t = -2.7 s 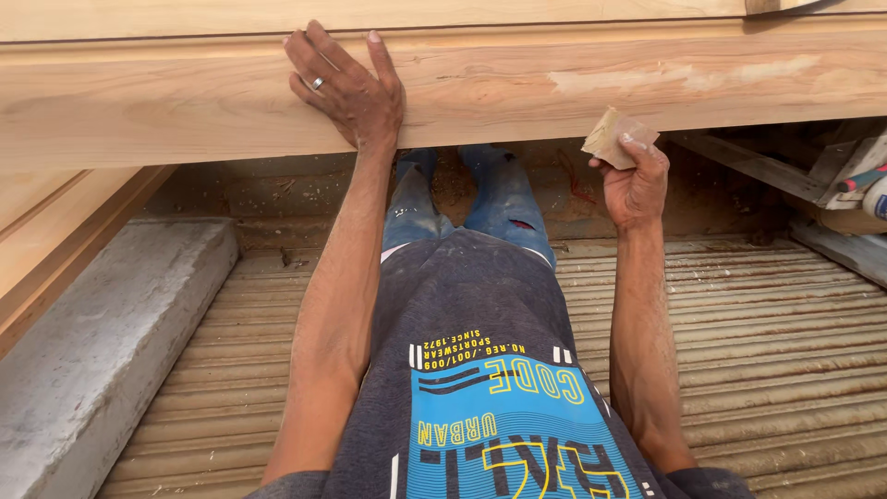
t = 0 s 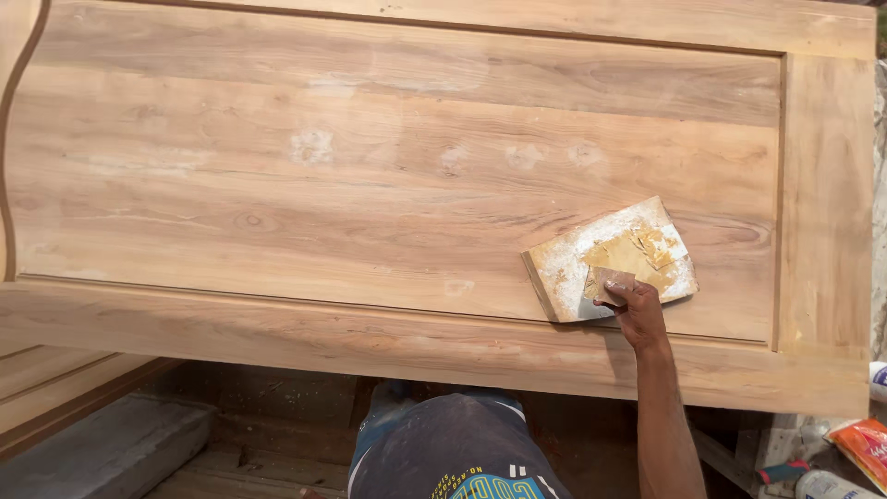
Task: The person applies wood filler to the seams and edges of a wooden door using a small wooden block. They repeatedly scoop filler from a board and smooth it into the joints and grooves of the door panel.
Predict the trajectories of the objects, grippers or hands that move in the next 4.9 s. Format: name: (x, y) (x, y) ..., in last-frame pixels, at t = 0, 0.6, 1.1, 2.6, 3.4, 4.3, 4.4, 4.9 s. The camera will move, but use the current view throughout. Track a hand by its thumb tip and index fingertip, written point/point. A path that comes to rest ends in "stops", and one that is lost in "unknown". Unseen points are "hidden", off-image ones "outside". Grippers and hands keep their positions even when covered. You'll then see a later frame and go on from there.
small brown filler scraper: (611, 287) (344, 306) (262, 274) outside outside outside outside outside
left hand: (295, 463)/(302, 484) outside (174, 429)/(185, 419) outside outside outside outside outside
right hand: (604, 276)/(599, 275) (354, 300)/(352, 296) (245, 259)/(253, 255) outside outside outside outside outside

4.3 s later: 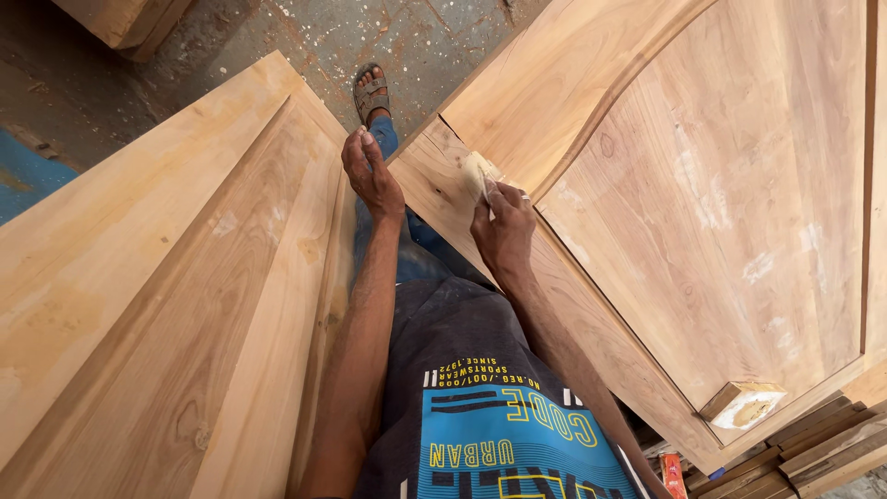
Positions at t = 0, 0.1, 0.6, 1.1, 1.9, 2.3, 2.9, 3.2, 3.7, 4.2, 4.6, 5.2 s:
small brown filler scraper: (482, 183) (535, 192) (508, 205) (493, 189) (501, 217) (461, 153) (453, 141) (431, 143) (436, 169) (488, 148) (486, 141) (471, 183)
left hand: (367, 135)/(364, 123) (367, 135)/(364, 123) (367, 140)/(363, 127) (371, 137)/(368, 125) (376, 145)/(374, 131) (376, 142)/(374, 127) (372, 138)/(368, 120) (368, 132)/(367, 114) (379, 136)/(375, 118) (398, 145)/(387, 127) (400, 144)/(380, 121) (402, 157)/(382, 138)
right hand: (484, 200)/(488, 184) (522, 196)/(524, 180) (521, 224)/(508, 203) (505, 217)/(498, 196) (518, 236)/(499, 226) (471, 180)/(471, 158) (447, 160)/(446, 131) (431, 171)/(440, 144) (454, 176)/(444, 156) (513, 165)/(489, 162) (514, 152)/(482, 158) (507, 185)/(473, 195)

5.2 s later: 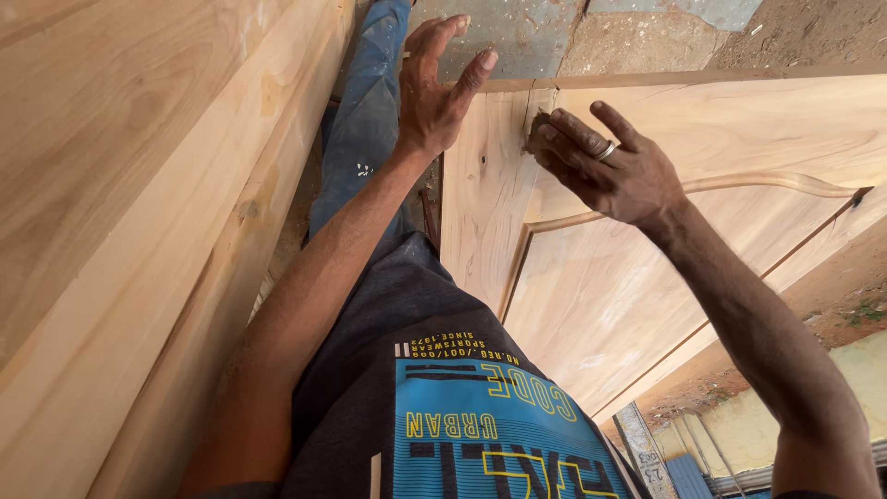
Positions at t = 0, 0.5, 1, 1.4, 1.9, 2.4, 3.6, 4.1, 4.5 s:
small brown filler scraper: (543, 134) (556, 115) (609, 100) (599, 75) (600, 80) (589, 52) (656, 10) (649, 69) outside
left hand: (489, 64)/(465, 23) (485, 62)/(459, 25) (497, 83)/(464, 37) (483, 63)/(449, 22) (487, 59)/(448, 15) (482, 28)/outside outside (489, 1)/outside outside
right hand: (580, 156)/(541, 150) (597, 142)/(552, 136) (610, 122)/(594, 115) (588, 124)/(585, 81) (587, 128)/(587, 76) (577, 107)/(575, 55) outside (669, 52)/(667, 41) outside

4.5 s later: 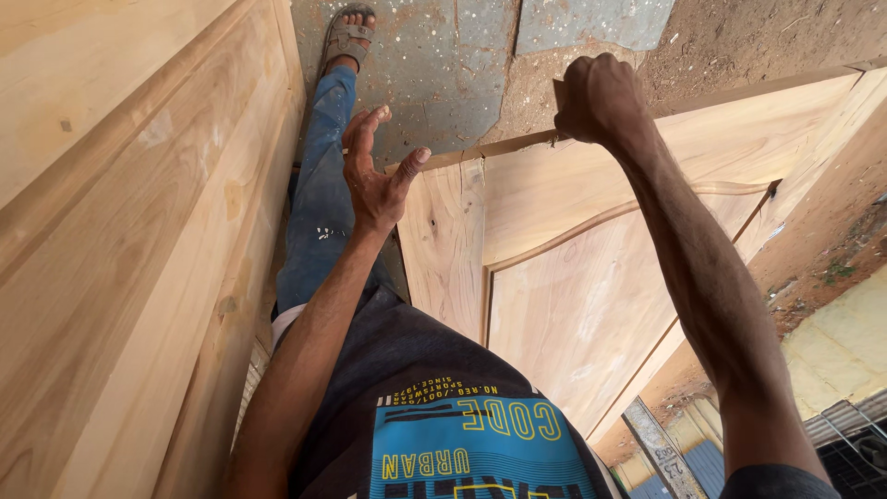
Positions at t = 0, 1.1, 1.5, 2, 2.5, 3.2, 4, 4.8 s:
small brown filler scraper: (560, 96) (494, 188) (484, 184) (510, 179) (477, 194) (528, 195) (449, 241) (395, 365)
left hand: (427, 155)/(386, 112) (416, 151)/(381, 107) (410, 154)/(377, 110) (414, 151)/(377, 108) (416, 157)/(383, 111) (438, 162)/(401, 118) (430, 127)/(403, 96) unknown
right hand: (576, 94)/(587, 112) (507, 209)/(493, 201) (509, 200)/(486, 200) (518, 204)/(506, 197) (500, 211)/(477, 208) (520, 224)/(506, 215) (455, 266)/(447, 247) (406, 369)/(404, 358)

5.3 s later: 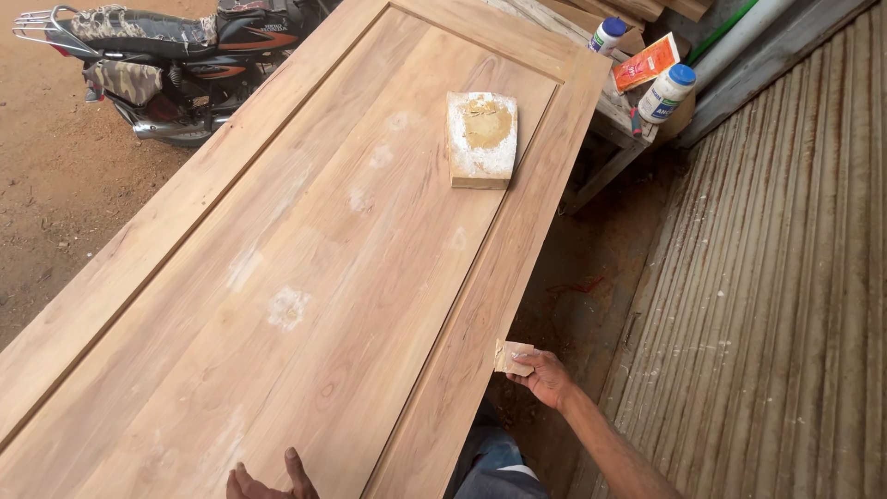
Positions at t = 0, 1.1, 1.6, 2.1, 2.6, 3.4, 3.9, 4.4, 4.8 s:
small brown filler scraper: (514, 358) (477, 134) (452, 322) outside outside outside outside outside outside
right hand: (515, 364)/(509, 359) (478, 135)/(475, 135) (450, 313)/(443, 316) outside outside outside outside outside outside

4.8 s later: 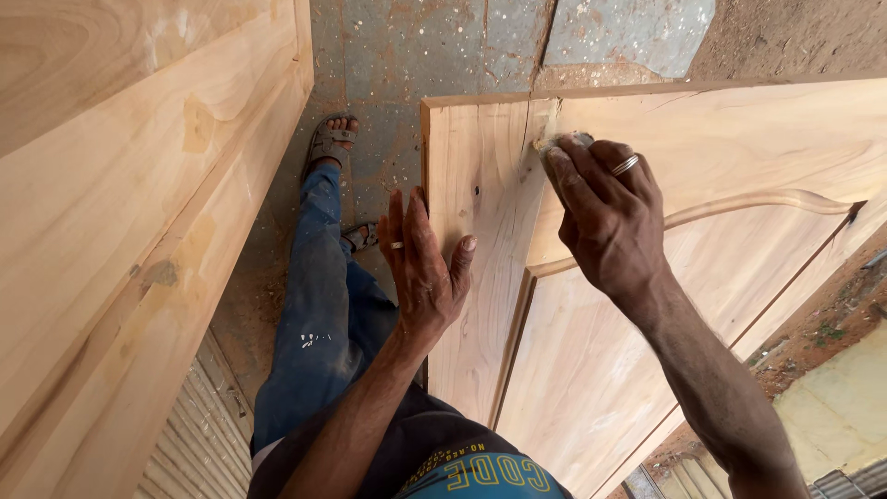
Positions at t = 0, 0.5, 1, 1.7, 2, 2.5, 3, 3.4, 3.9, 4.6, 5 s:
small brown filler scraper: (565, 147) (563, 180) (529, 146) (536, 251) (593, 426) outside outside outside outside outside (587, 498)
small grey metal scraper blade: (551, 368) (551, 368) (551, 368) (551, 368) (551, 368) (551, 368) (551, 368) (540, 369) (519, 387) (522, 384) (511, 378)
left hand: (470, 252)/(419, 208) (469, 256)/(426, 214) (458, 249)/(420, 211) (455, 228)/(416, 189) (519, 197)/(465, 151) (619, 394)/(639, 378) (602, 475)/(611, 481) (590, 461)/(596, 459) (588, 492)/(594, 484) (592, 493)/(593, 489) (583, 478)/(579, 474)
right hand: (567, 193)/(543, 170) (560, 196)/(557, 171) (520, 175)/(518, 146) (542, 249)/(537, 243) (597, 418)/(585, 411) outside/(536, 492) outside outside/(509, 496) outside/(555, 496) outside outside/(592, 495)

